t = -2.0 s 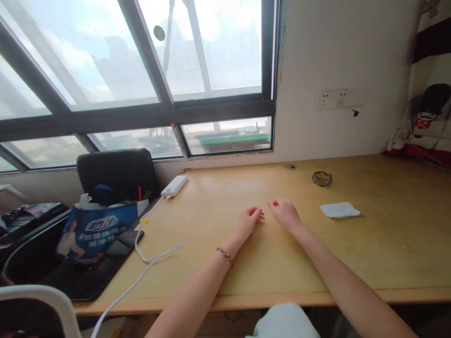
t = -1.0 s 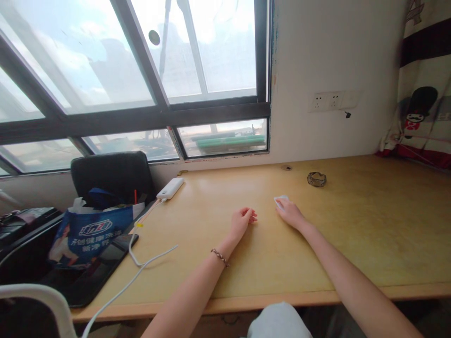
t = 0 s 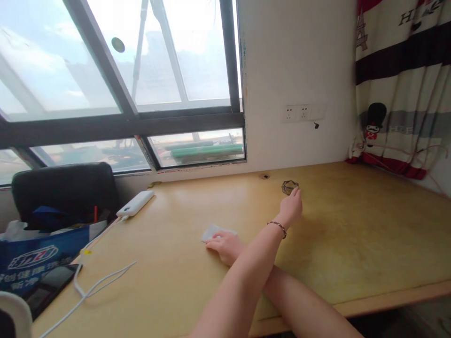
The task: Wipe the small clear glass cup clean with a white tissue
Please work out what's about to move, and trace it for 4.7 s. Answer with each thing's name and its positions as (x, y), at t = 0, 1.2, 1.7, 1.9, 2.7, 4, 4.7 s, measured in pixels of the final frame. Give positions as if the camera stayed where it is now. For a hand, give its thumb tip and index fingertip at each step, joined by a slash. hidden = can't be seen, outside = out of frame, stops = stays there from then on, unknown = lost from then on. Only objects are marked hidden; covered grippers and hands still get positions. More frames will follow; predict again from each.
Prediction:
small clear glass cup: (290, 188) (227, 186) (168, 207) (170, 209) (169, 207) (163, 207) (163, 207)
white tissue: (212, 234) hidden (194, 242) (193, 242) (194, 241) (179, 232) (143, 236)
left hand: (301, 202)/(302, 191) (228, 197)/(229, 195) (169, 215)/(172, 211) (171, 216)/(174, 213) (172, 215)/(175, 206) (189, 225)/(189, 221) (173, 230)/(176, 228)

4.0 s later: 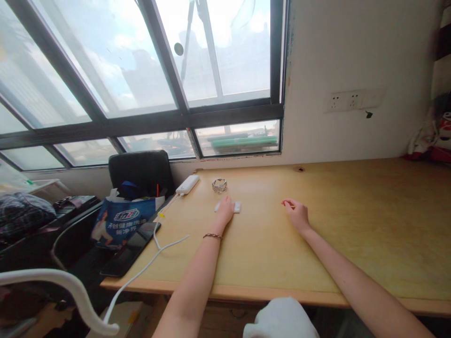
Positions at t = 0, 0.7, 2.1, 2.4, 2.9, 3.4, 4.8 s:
white tissue: (233, 207) (207, 205) (213, 204) stops
left hand: (235, 203)/(234, 201) (223, 205)/(224, 205) (274, 206)/(278, 211) (274, 206)/(278, 211) (274, 205)/(278, 212) (274, 205)/(277, 212) (270, 201)/(272, 206)
right hand: (287, 203)/(282, 203) (283, 205)/(279, 206) (272, 202)/(268, 212) (273, 202)/(268, 212) (272, 202)/(268, 213) (272, 203)/(267, 212) (279, 198)/(279, 213)

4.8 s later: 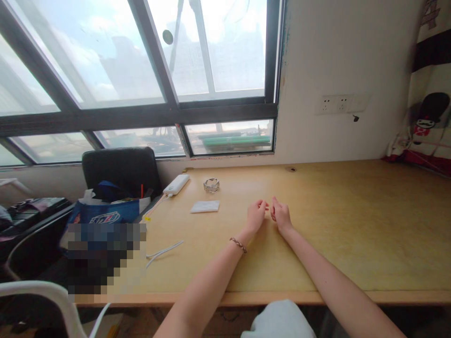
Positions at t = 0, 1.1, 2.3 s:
white tissue: (205, 207) (254, 199) (272, 194)
left hand: (265, 202)/(267, 207) (253, 205)/(253, 208) (267, 203)/(270, 203)
right hand: (274, 198)/(274, 213) (276, 198)/(275, 211) (272, 199)/(270, 201)

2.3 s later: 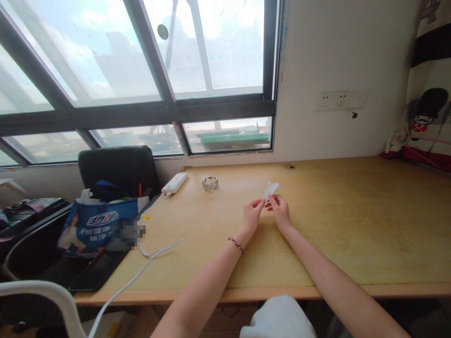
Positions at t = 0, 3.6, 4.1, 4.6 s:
white tissue: (270, 192) (266, 205) (266, 204) (254, 194)
left hand: (266, 201)/(268, 201) (259, 200)/(259, 198) (259, 200)/(258, 198) (247, 194)/(245, 191)

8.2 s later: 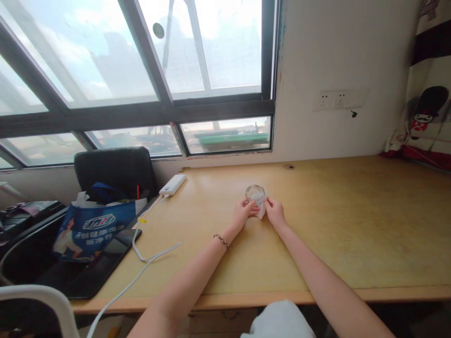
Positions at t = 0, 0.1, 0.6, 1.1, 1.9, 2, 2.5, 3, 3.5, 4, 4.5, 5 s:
white tissue: (259, 206) (259, 205) (259, 202) (267, 201) (265, 205) (267, 204) (259, 212) (261, 211) (259, 217) (262, 212) (262, 208) (261, 212)
left hand: (256, 201)/(254, 201) (254, 200)/(253, 200) (258, 206)/(253, 201) (262, 207)/(257, 206) (262, 208)/(257, 206) (258, 205)/(256, 206) (252, 199)/(261, 201) (249, 196)/(262, 200) (242, 194)/(261, 205) (262, 206)/(265, 198) (249, 196)/(260, 199) (256, 199)/(264, 198)
right hand: (263, 200)/(261, 200) (264, 199)/(261, 200) (259, 203)/(258, 202) (271, 194)/(270, 202) (268, 199)/(268, 207) (267, 197)/(267, 205) (264, 202)/(262, 210) (265, 200)/(267, 206) (264, 202)/(264, 208) (267, 198)/(265, 209) (268, 198)/(268, 202) (267, 200)/(264, 207)

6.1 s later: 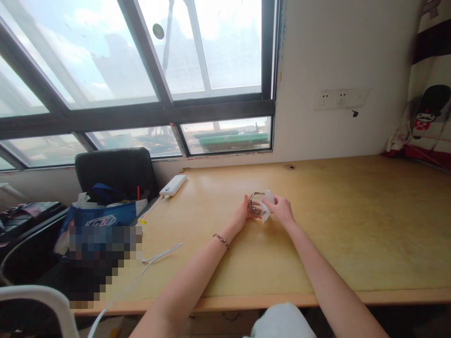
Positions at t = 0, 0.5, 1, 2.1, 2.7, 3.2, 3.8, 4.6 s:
small clear glass cup: (257, 205) (262, 202) (262, 201) (259, 198) (259, 213) (261, 206) (261, 206) (276, 196)
white tissue: (266, 206) (266, 209) (266, 209) (262, 216) (265, 212) (266, 206) (268, 200) (276, 193)
left hand: (246, 195)/(260, 205) (255, 200)/(264, 201) (256, 200)/(262, 200) (260, 205)/(264, 199) (256, 206)/(262, 215) (260, 207)/(262, 202) (263, 208)/(260, 205) (259, 202)/(261, 203)
right hand: (265, 200)/(268, 202) (269, 201)/(267, 208) (267, 202)/(269, 205) (261, 206)/(258, 206) (261, 205)/(262, 206) unknown

